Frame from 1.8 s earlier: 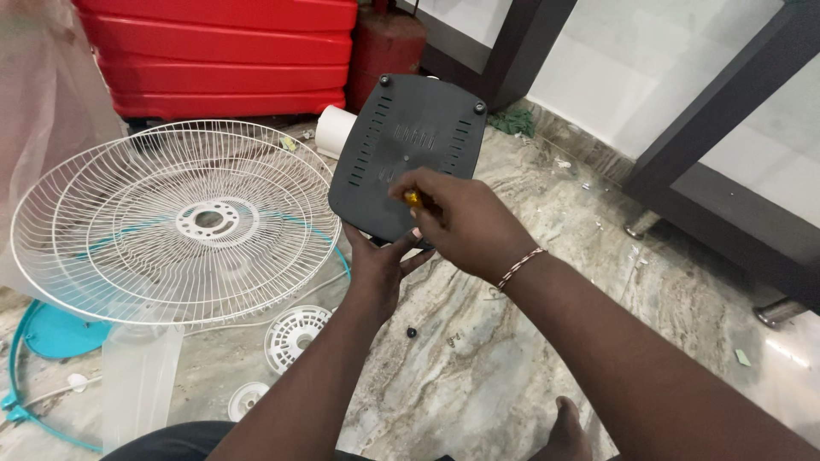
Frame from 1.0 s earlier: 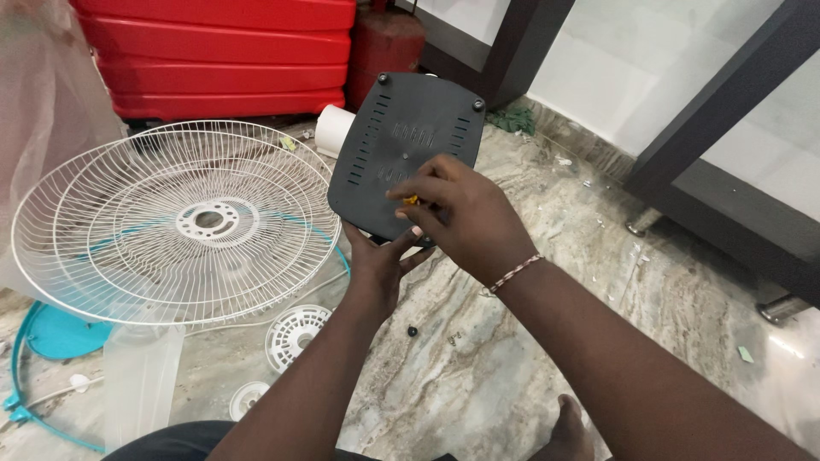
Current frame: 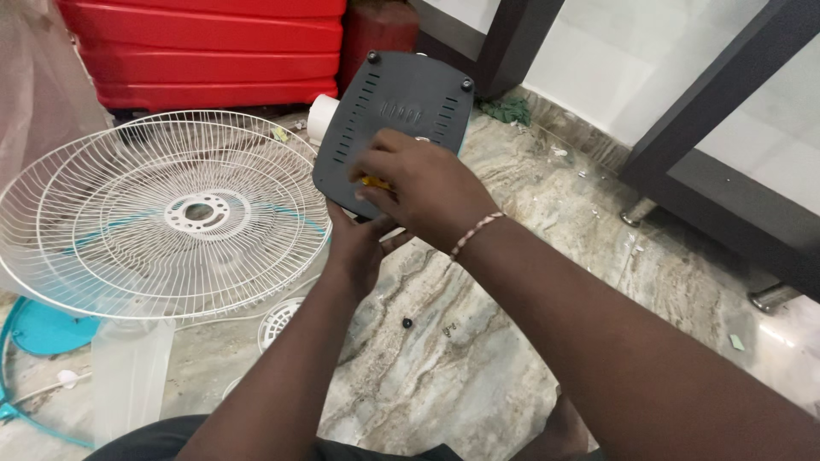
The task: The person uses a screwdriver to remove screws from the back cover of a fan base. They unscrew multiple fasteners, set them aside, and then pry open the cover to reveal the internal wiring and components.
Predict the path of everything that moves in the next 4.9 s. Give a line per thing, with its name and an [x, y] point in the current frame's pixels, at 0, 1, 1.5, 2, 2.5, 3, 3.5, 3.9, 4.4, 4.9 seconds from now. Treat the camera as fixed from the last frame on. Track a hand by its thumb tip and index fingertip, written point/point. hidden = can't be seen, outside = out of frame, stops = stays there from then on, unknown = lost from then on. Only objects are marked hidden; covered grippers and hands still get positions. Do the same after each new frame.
yellow-handled screwdriver: [373, 183] [358, 177] [362, 165] [363, 162] hidden hidden hidden hidden hidden [424, 280]
left hand: [397, 216]/[347, 178] [387, 206]/[335, 168] [387, 207]/[334, 173] [389, 209]/[336, 171] [386, 207]/[336, 170] [391, 206]/[330, 173] stops
right hand: [361, 196]/[361, 177] [349, 190]/[339, 169] [359, 180]/[346, 165] [361, 173]/[337, 136] [385, 211]/[398, 182] [401, 222]/[408, 205] [403, 219]/[419, 204] [402, 226]/[411, 203] [408, 221]/[412, 199] [415, 300]/[411, 291]

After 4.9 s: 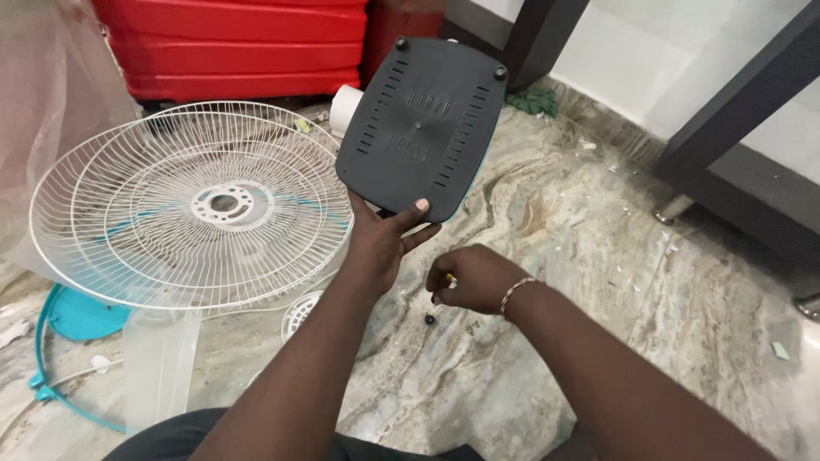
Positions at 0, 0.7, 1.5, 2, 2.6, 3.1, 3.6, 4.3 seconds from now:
black fan base: [419, 127] [425, 136] [421, 142] [435, 160] [421, 184] [419, 196] [423, 203] [421, 205]
yellow-handled screwdriver: [450, 278] [473, 228] [501, 169] [520, 178] [509, 185] [486, 111] [389, 80] [377, 81]
small black rubber foot: [436, 298] [420, 321] [411, 323] stops
left hand: [424, 208]/[358, 171] [437, 219]/[368, 184] [436, 224]/[374, 188] [364, 152]/[378, 169] [360, 134]/[374, 148] [363, 144]/[372, 150] [372, 144]/[375, 125] [369, 143]/[374, 131]
right hand: [440, 299]/[436, 289] [420, 320]/[420, 316] [470, 155]/[492, 145] [484, 168]/[502, 157] [483, 170]/[511, 158] [484, 93]/[497, 71] [375, 77]/[378, 61] [364, 83]/[361, 65]

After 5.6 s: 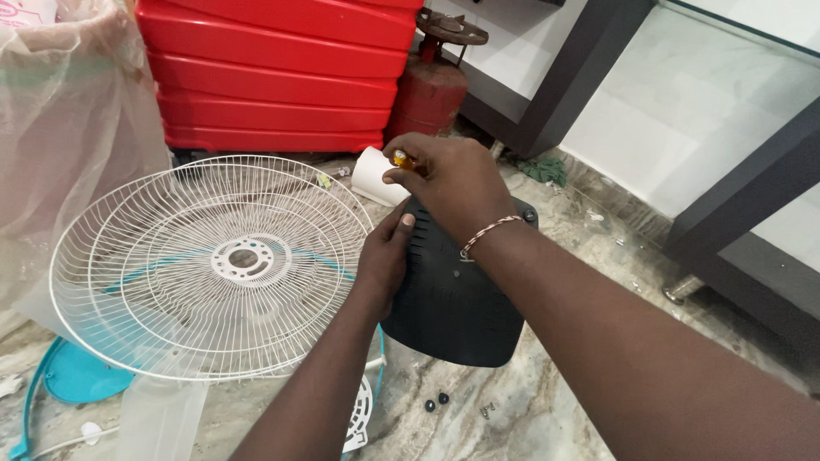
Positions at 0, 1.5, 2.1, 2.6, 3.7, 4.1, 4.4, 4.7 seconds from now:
right hand: [389, 178]/[389, 150] [400, 179]/[391, 160] [409, 175]/[391, 148] [397, 157]/[408, 140] [401, 166]/[391, 137] [404, 176]/[391, 157] [412, 162]/[401, 142] [417, 176]/[386, 157]

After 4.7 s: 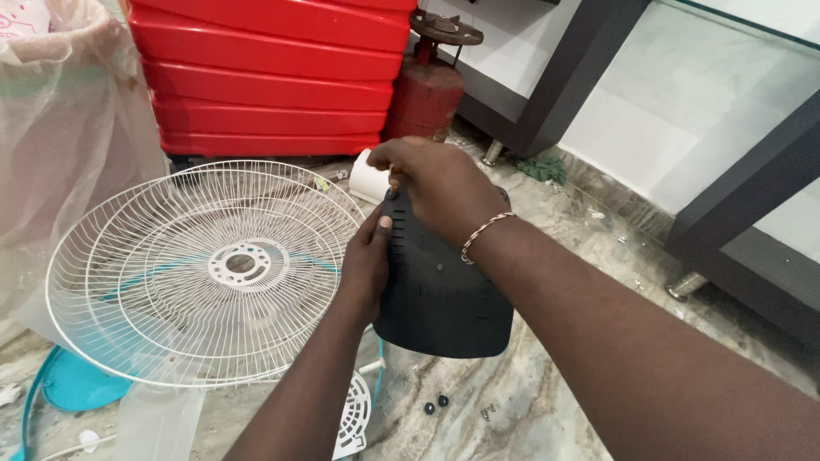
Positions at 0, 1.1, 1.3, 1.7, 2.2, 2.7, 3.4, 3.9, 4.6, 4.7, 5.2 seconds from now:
black fan base: [441, 269] [441, 272] [440, 276] [451, 282] [455, 280] [452, 278] [455, 278] [457, 274] [460, 274] stops
yellow-handled screwdriver: [395, 177] [410, 169] [401, 166] [398, 169] [421, 155] [424, 151] [428, 145] [438, 153] [421, 147] [425, 148] [448, 158]
left hand: [388, 218]/[392, 205] [390, 219]/[397, 205] [397, 215]/[395, 200] [413, 216]/[416, 200] [415, 213]/[413, 181] [413, 213]/[413, 186] [413, 214]/[418, 177] [419, 208]/[418, 179] [420, 219]/[429, 186] [420, 219]/[430, 190] [432, 206]/[433, 181]
right hand: [408, 178]/[376, 160] [407, 170]/[398, 150] [396, 177]/[386, 153] [392, 179]/[389, 158] [418, 166]/[414, 135] [417, 170]/[415, 146] [430, 159]/[415, 133] [426, 155]/[430, 101] [415, 160]/[409, 124] [416, 154]/[406, 127] [434, 161]/[429, 140]

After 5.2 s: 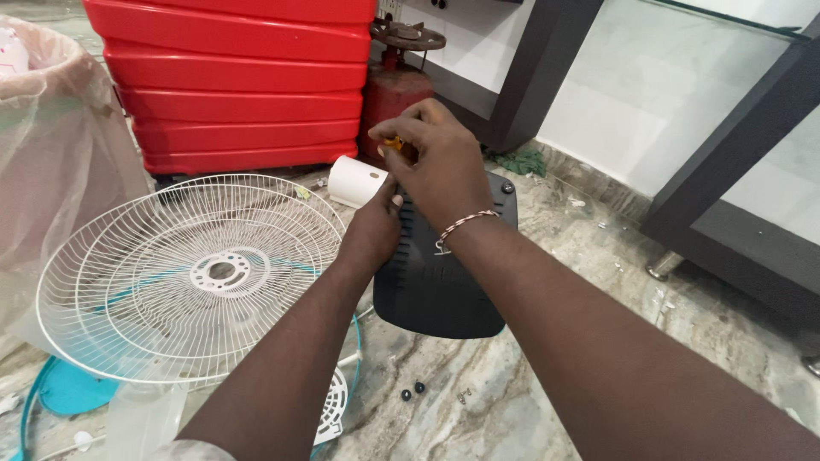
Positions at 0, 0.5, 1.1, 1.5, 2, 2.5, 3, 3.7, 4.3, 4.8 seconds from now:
yellow-handled screwdriver: [395, 146] [408, 150] [427, 155] [435, 155] [432, 148] [435, 145] [435, 147] [431, 148] hidden hidden
right hand: [383, 150]/[375, 131] [406, 163]/[407, 139] [429, 142]/[438, 143] [420, 150]/[430, 144] [416, 150]/[427, 139] [427, 130]/[436, 136] [430, 136]/[440, 141] [428, 156]/[428, 141] [437, 134]/[437, 118] [404, 192]/[407, 172]

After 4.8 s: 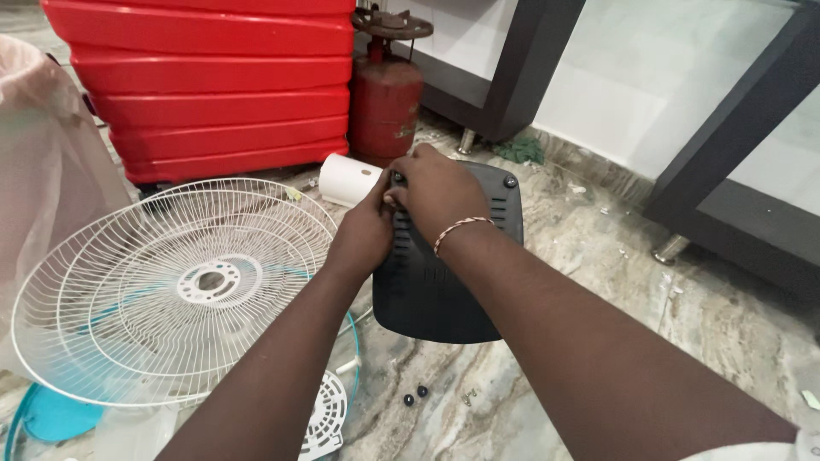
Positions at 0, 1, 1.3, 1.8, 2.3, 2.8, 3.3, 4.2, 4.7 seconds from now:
black fan base: [442, 260] [425, 281] [424, 281] [411, 283] [413, 282] [402, 296] [390, 308] stops
left hand: [388, 202]/[390, 167] [372, 228]/[370, 193] [369, 231]/[373, 211] [361, 225]/[359, 203] [361, 227]/[361, 198] [353, 239]/[343, 220] [347, 246]/[331, 242] [331, 243]/[321, 261] [345, 256]/[325, 254]
right hand: [393, 193]/[396, 171] [376, 216]/[392, 185] [377, 203]/[377, 184] [365, 213]/[365, 197] [372, 218]/[373, 190] [371, 230]/[356, 207] [360, 249]/[388, 226] [360, 257]/[385, 229] [359, 259]/[381, 229]

